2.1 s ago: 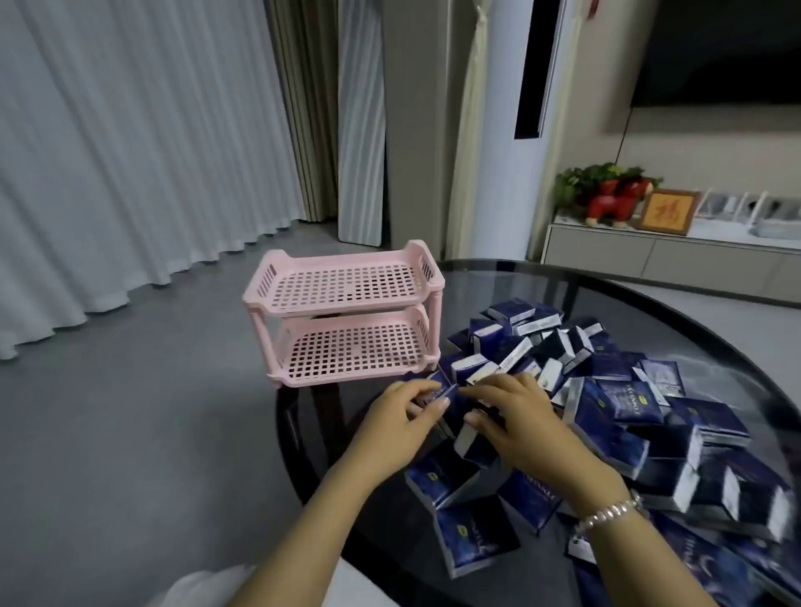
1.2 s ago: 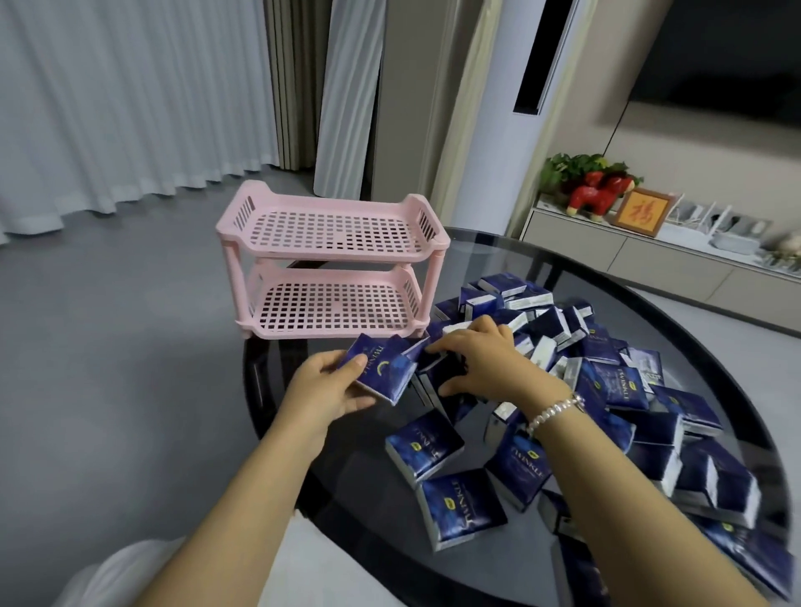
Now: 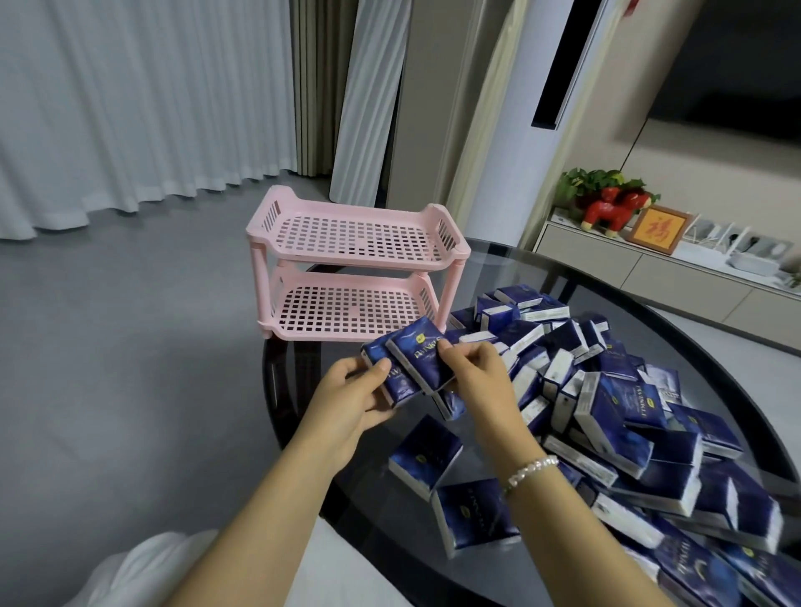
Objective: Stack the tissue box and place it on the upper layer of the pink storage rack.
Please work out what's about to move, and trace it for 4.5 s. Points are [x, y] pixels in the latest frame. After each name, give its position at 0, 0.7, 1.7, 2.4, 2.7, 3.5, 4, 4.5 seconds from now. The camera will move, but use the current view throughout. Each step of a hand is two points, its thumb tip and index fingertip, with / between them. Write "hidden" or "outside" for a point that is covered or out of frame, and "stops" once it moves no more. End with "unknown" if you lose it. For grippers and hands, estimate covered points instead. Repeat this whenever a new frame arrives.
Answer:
blue tissue pack: [389, 374] [353, 372] [351, 374] [319, 359] [314, 360] [329, 365] [356, 392] [369, 342]
blue tissue pack: [423, 353] [382, 364] [369, 363] [328, 355] [322, 354] [338, 362] [358, 373] [367, 356]
blue tissue pack: [449, 402] [448, 387] [398, 337] [358, 352] [352, 349] [363, 360] [363, 356] [362, 372]
blue tissue pack: [415, 355] [415, 355] hidden [413, 365] [411, 367] [431, 362] [398, 364] [380, 398]
left hand: [388, 363]/[384, 360] [382, 358]/[366, 353] [377, 352]/[367, 347] [359, 342]/[354, 345] [354, 339]/[347, 343] [364, 346]/[352, 340] [390, 370]/[384, 358] [379, 424]/[354, 332]
right hand: [438, 340]/[446, 355] [442, 386]/[419, 346] [412, 339]/[402, 344] [436, 352]/[422, 348] [415, 372]/[424, 358] [436, 336]/[434, 322] [384, 332]/[379, 305] [399, 414]/[386, 332]

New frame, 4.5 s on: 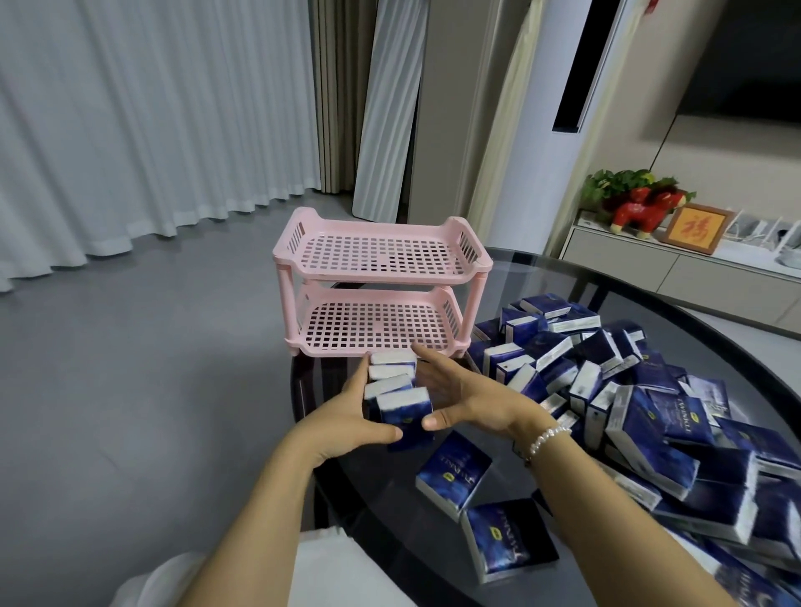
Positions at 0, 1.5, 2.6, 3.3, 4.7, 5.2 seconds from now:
blue tissue pack: [393, 358] [431, 178] [441, 197] stops
blue tissue pack: [392, 372] [433, 185] [444, 204] stops
blue tissue pack: [387, 388] [434, 194] [445, 214] stops
blue tissue pack: [405, 414] [434, 229] [443, 244] stops
blue tissue pack: [453, 473] [453, 473] [453, 473] [453, 473] [438, 453] [463, 476]
blue tissue pack: [508, 537] hidden hidden hidden [511, 493] [504, 476]
left hand: [406, 441]/[378, 347] [443, 230]/[434, 180] [446, 242]/[428, 185] [471, 251]/[479, 235] [434, 440]/[421, 427] [488, 460]/[487, 443]
right hand: [426, 430]/[410, 347] [442, 225]/[445, 167] [453, 233]/[452, 190] [487, 252]/[482, 229] [508, 490]/[517, 469] [511, 462]/[498, 445]

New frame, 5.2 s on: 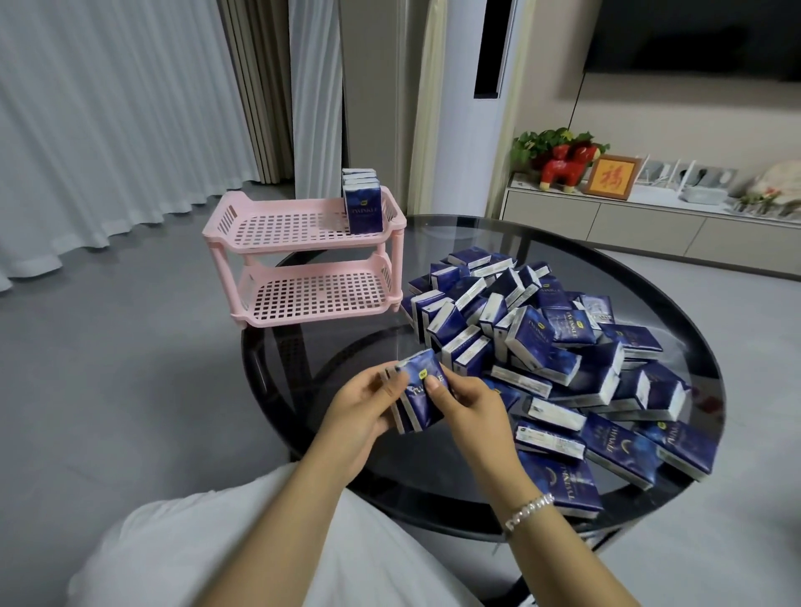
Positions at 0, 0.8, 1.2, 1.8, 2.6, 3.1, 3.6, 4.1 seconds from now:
blue tissue pack: [398, 400] [421, 403] [417, 400] [407, 399] [383, 368] [377, 314] [358, 167] [356, 168]
blue tissue pack: [423, 388] [444, 394] [442, 390] [423, 390] [389, 382] [382, 326] [362, 179] [359, 179]
blue tissue pack: [553, 413] [546, 412] [539, 385] [454, 372] [396, 417] [389, 360] [368, 213] [363, 207]
left hand: [405, 374]/[410, 367] [443, 394]/[437, 375] [438, 389]/[430, 372] [431, 388]/[417, 369] [395, 429]/[363, 352] [385, 365]/[360, 302] [368, 215]/[351, 172] [359, 208]/[344, 165]
right hand: [426, 375]/[417, 365] [517, 408]/[527, 384] [558, 353]/[548, 361] [465, 363]/[477, 377] [405, 412]/[387, 353] [391, 351]/[380, 298] [367, 196]/[364, 156] [365, 195]/[361, 158]

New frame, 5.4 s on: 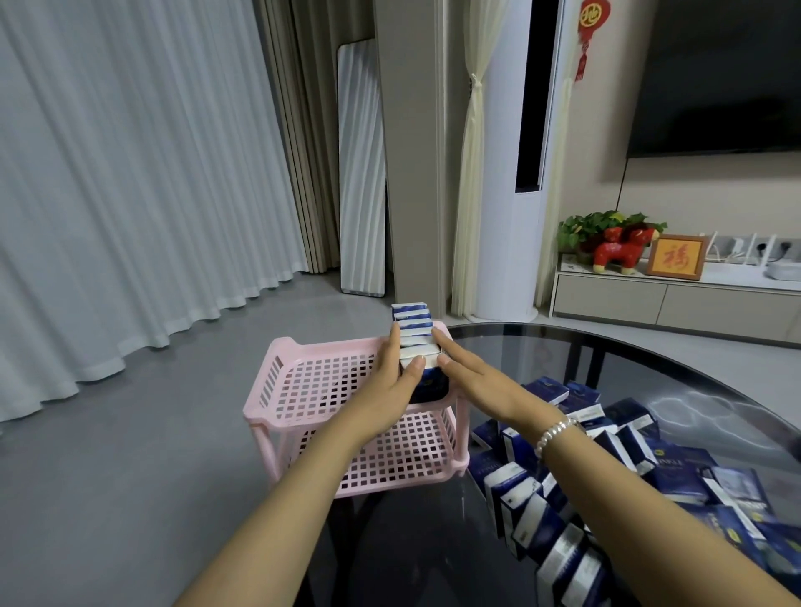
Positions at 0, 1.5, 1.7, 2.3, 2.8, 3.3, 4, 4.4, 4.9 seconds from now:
blue tissue pack: hidden [507, 522] [493, 531] [451, 561] outside [433, 575] [420, 577] [418, 588] outside
blue tissue pack: hidden [585, 511] [578, 510] [514, 551] [495, 580] [464, 569] [452, 569] [451, 579] [451, 590]
blue tissue pack: hidden hidden hidden hidden hidden [541, 565] [525, 544] [517, 551] [520, 586]
left hand: [423, 353]/[400, 317] [483, 523]/[467, 482] [465, 532]/[450, 491] [456, 582]/[434, 571] [475, 579]/[481, 570] [460, 574]/[449, 556] [449, 571]/[443, 554] [449, 581]/[441, 560] [434, 577]/[444, 561]
right hand: [438, 352]/[430, 322] [568, 533]/[557, 482] [557, 496]/[559, 457] [526, 583]/[532, 548] [506, 606]/[519, 547] [551, 547]/[550, 521] [509, 507]/[524, 492] [514, 510]/[511, 551] [510, 548]/[497, 523]

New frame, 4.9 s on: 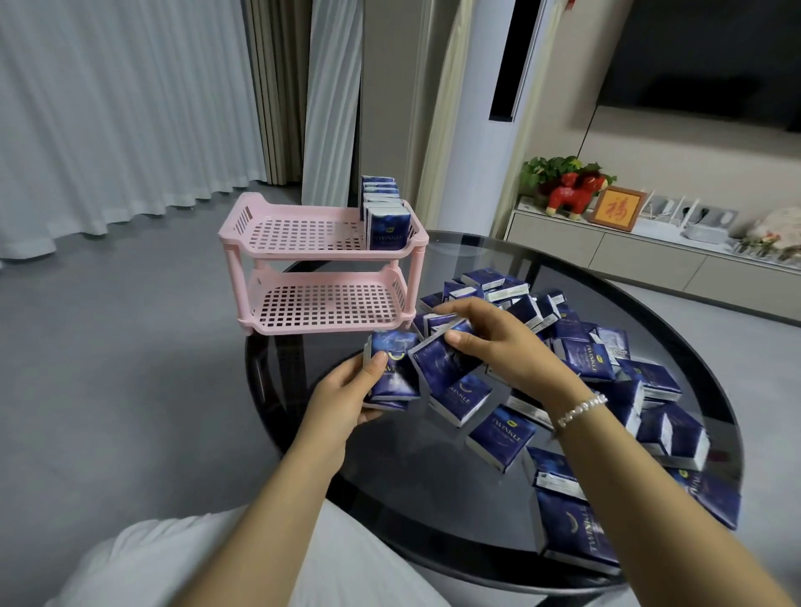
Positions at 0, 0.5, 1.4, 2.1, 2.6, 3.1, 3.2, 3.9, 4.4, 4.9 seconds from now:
blue tissue pack: [379, 398] [388, 409] [354, 377] [365, 374] [377, 345] [381, 356] [380, 355] [344, 204] [326, 155] [345, 183]
blue tissue pack: [394, 364] [397, 394] [362, 374] [375, 369] [383, 350] [386, 369] [385, 367] [348, 210] [328, 159] [346, 189]
blue tissue pack: [446, 357] [424, 367] [388, 363] [388, 365] [391, 357] [390, 384] [389, 381] [349, 219] [329, 162] [347, 195]
blue tissue pack: [461, 399] [461, 399] [442, 401] [417, 363] [400, 392] [395, 416] [393, 412] [353, 261] [330, 194] [347, 221]
left hand: [383, 353]/[391, 348] [394, 353]/[413, 359] [381, 364]/[381, 360] [399, 363]/[390, 354] [398, 415]/[371, 343] [402, 423]/[351, 344] [402, 419]/[356, 342] [363, 268]/[350, 199] [344, 194]/[333, 152] [350, 222]/[339, 179]
right hand: [442, 332]/[436, 317] [404, 350]/[397, 317] [434, 401]/[448, 368] [413, 349]/[408, 321] [411, 406]/[388, 351] [410, 424]/[394, 349] [406, 417]/[392, 349] [363, 250]/[352, 204] [342, 188]/[336, 153] [352, 205]/[356, 169]

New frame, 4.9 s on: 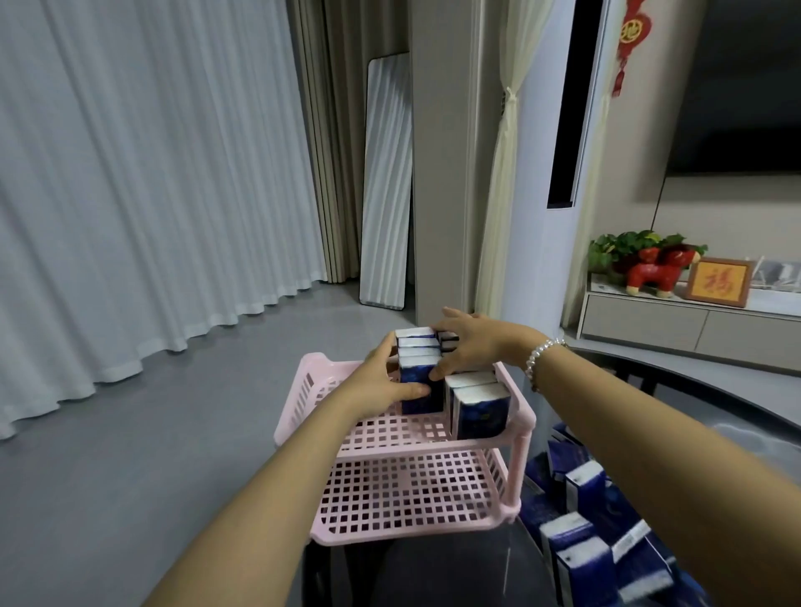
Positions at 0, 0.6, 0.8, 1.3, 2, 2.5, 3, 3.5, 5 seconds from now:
left hand: [426, 391]/[409, 333] [431, 384]/[398, 325] [421, 370]/[400, 325] [573, 518]/[581, 488] outside outside outside outside outside
right hand: [427, 370]/[427, 318] [424, 357]/[418, 328] [444, 344]/[435, 324] [619, 504]/[588, 483] outside outside outside outside outside

